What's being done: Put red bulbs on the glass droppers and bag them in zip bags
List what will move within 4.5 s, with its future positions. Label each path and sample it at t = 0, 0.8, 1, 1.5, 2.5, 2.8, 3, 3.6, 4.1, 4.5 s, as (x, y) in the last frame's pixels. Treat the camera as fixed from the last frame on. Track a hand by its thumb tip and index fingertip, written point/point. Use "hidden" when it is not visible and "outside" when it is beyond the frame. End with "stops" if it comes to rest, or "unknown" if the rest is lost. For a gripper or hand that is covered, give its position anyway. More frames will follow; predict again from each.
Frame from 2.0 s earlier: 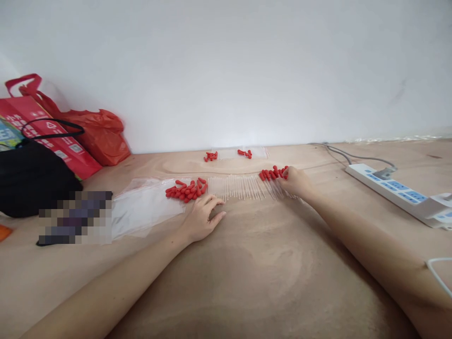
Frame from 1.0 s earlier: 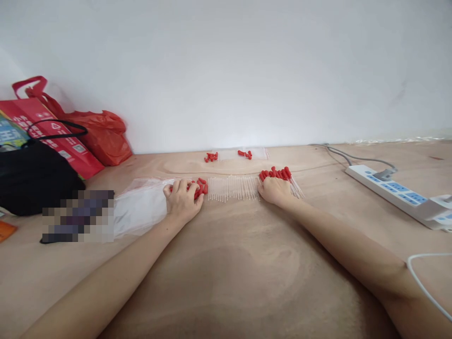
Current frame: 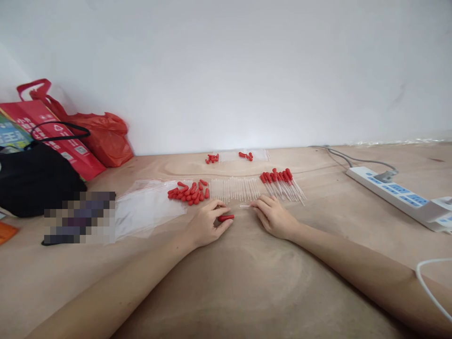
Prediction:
red rubber bulb: (225, 218) (230, 215) (229, 217) (227, 219) (259, 167) (290, 172) (287, 172) hidden hidden hidden
clear glass dropper tube: (248, 206) (243, 214) (242, 216) (241, 219) (269, 177) (296, 185) (293, 185) hidden hidden hidden
left hand: (229, 219)/(233, 213) (232, 216)/(235, 218) (233, 217)/(233, 221) (234, 220)/(233, 223) (225, 214)/(226, 198) (225, 214)/(227, 206) (225, 214)/(227, 208) (225, 214)/(226, 210) (219, 205)/(216, 201) (208, 196)/(203, 194)
right hand: (256, 211)/(249, 209) (250, 215)/(245, 217) (248, 218)/(245, 219) (245, 219)/(245, 224) (269, 181)/(266, 182) (285, 181)/(287, 178) (282, 181)/(284, 183) (280, 183)/(282, 188) (266, 183)/(270, 187) (259, 186)/(262, 189)

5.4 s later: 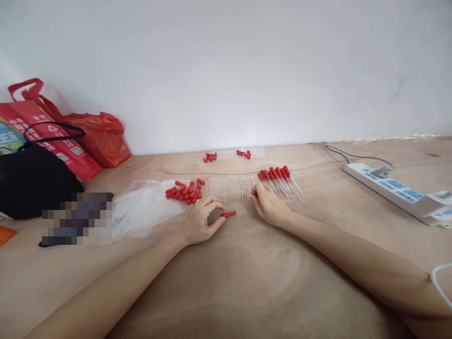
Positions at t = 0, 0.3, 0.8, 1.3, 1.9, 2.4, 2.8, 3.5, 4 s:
red rubber bulb: (229, 214) (230, 215) (229, 209) (229, 214) (228, 218) (230, 217) (281, 163) hidden hidden
clear glass dropper tube: (253, 196) (245, 208) (243, 210) (242, 214) (240, 218) (239, 217) (289, 175) hidden hidden
left hand: (224, 217)/(227, 212) (234, 217)/(236, 214) (230, 211)/(231, 212) (233, 216)/(235, 218) (234, 219)/(234, 222) (232, 217)/(235, 214) (225, 213)/(228, 203) (211, 199)/(209, 196) (203, 196)/(198, 196)
right hand: (251, 195)/(251, 197) (250, 212)/(246, 211) (249, 214)/(246, 213) (247, 215)/(244, 218) (243, 217)/(242, 221) (241, 218)/(242, 221) (283, 173)/(283, 173) (261, 183)/(263, 182) (255, 184)/(254, 178)

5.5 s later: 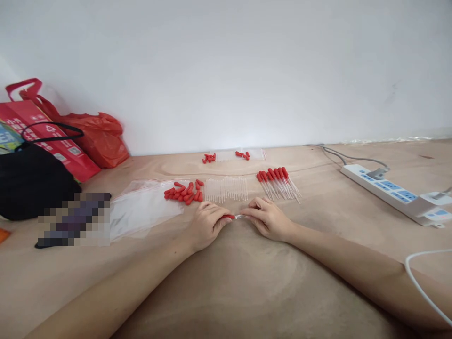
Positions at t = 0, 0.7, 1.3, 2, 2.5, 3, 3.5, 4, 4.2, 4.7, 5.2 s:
red rubber bulb: (229, 217) (229, 218) (225, 219) (224, 223) (234, 196) (271, 172) hidden hidden hidden hidden hidden
clear glass dropper tube: (242, 216) (241, 217) (239, 217) (239, 220) (249, 200) (276, 185) hidden hidden hidden hidden hidden
red rubber bulb: hidden hidden hidden hidden hidden hidden hidden (196, 197) (195, 194) (224, 217) (226, 213)
clear glass dropper tube: hidden hidden hidden hidden hidden hidden hidden hidden (245, 185) (247, 212) (241, 213)
left hand: (231, 218)/(232, 219) (231, 219)/(234, 222) (231, 220)/(232, 222) (232, 224)/(232, 226) (222, 211)/(223, 201) (215, 207)/(216, 202) (200, 199)/(197, 195) (200, 195)/(197, 197) (200, 193)/(199, 194) (222, 224)/(227, 214) (228, 214)/(229, 215)
right hand: (249, 217)/(239, 214) (248, 218)/(239, 217) (245, 220)/(237, 215) (244, 222)/(242, 224) (253, 201)/(252, 204) (272, 183)/(271, 182) (247, 184)/(251, 185) (243, 184)/(247, 185) (246, 180)/(249, 184) (250, 213)/(250, 214) (247, 217)/(244, 217)

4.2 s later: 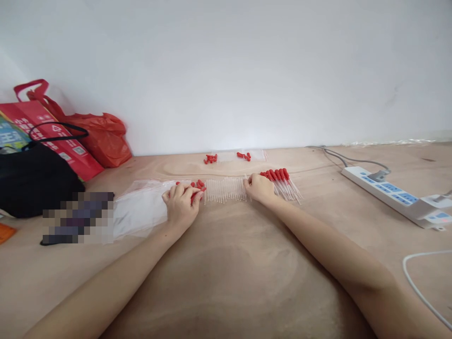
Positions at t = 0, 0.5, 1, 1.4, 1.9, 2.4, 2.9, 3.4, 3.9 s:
red rubber bulb: (197, 194) (225, 217) (227, 213) (228, 216) (228, 218) (226, 223) (227, 212) (269, 173) hidden
clear glass dropper tube: (246, 186) (248, 212) (242, 214) (241, 215) (240, 218) (238, 221) (241, 215) (272, 186) hidden
left hand: (202, 193)/(201, 194) (224, 223)/(228, 214) (229, 214)/(230, 215) (232, 218)/(233, 220) (232, 219)/(232, 223) (234, 224)/(233, 226) (225, 213)/(228, 206) (219, 209)/(219, 202) (215, 205)/(211, 199)
right hand: (247, 181)/(250, 185) (251, 213)/(251, 214) (248, 217)/(245, 217) (246, 218)/(244, 219) (246, 217)/(242, 219) (240, 220)/(240, 226) (243, 215)/(241, 216) (267, 183)/(269, 180) (259, 182)/(262, 181)

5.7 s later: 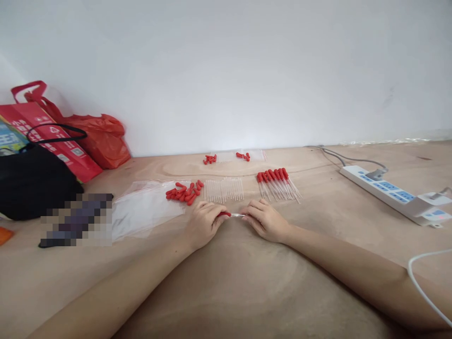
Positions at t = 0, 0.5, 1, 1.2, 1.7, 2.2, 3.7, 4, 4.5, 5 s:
red rubber bulb: (225, 214) (229, 220) (226, 222) (226, 224) (225, 218) (254, 178) stops
clear glass dropper tube: (239, 215) (240, 219) (239, 221) (239, 223) (238, 219) (259, 189) hidden hidden (261, 191) (261, 191)
red rubber bulb: hidden hidden hidden hidden hidden hidden (203, 192) (225, 214) (227, 214) (227, 209)
clear glass dropper tube: hidden hidden hidden hidden hidden hidden (241, 187) (250, 190) (244, 209) (241, 210)
left hand: (228, 215)/(228, 217) (231, 221)/(234, 224) (232, 224)/(232, 227) (233, 226)/(233, 228) (230, 219)/(230, 222) (220, 209)/(220, 200) (205, 196)/(201, 196) (220, 216)/(222, 215) (229, 216)/(232, 215) (228, 212)/(231, 212)
right hand: (244, 218)/(240, 217) (244, 221)/(237, 218) (242, 221)/(241, 225) (240, 223)/(242, 228) (238, 220)/(238, 221) (258, 184)/(258, 181) (242, 184)/(244, 189) (250, 191)/(249, 192) (249, 212)/(245, 211) (246, 215)/(240, 213)

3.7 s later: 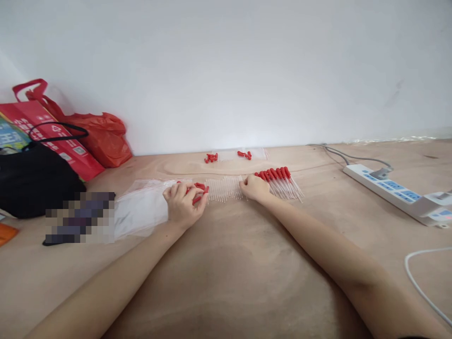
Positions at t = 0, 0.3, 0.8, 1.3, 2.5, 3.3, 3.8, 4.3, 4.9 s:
red rubber bulb: (205, 191) (227, 213) (229, 214) (229, 208) (230, 220) (261, 176) (256, 174) hidden hidden
clear glass dropper tube: (242, 186) (252, 189) (246, 208) (243, 209) (242, 219) (266, 188) (262, 187) hidden hidden
red rubber bulb: hidden hidden hidden hidden hidden hidden hidden (192, 194) (222, 204)
clear glass dropper tube: hidden hidden hidden hidden hidden hidden hidden (237, 188) (249, 180)
left hand: (206, 195)/(202, 195) (222, 215)/(224, 214) (231, 215)/(233, 214) (229, 211)/(233, 211) (235, 222)/(236, 224) (223, 211)/(223, 207) (222, 209)/(221, 210) (199, 191)/(191, 193) (219, 204)/(218, 205)
right hand: (243, 183)/(245, 188) (251, 190)/(251, 191) (250, 211)/(247, 210) (247, 215)/(242, 213) (241, 218)/(240, 221) (263, 180)/(262, 180) (250, 180)/(251, 181) (240, 186)/(241, 180) (248, 184)/(245, 181)

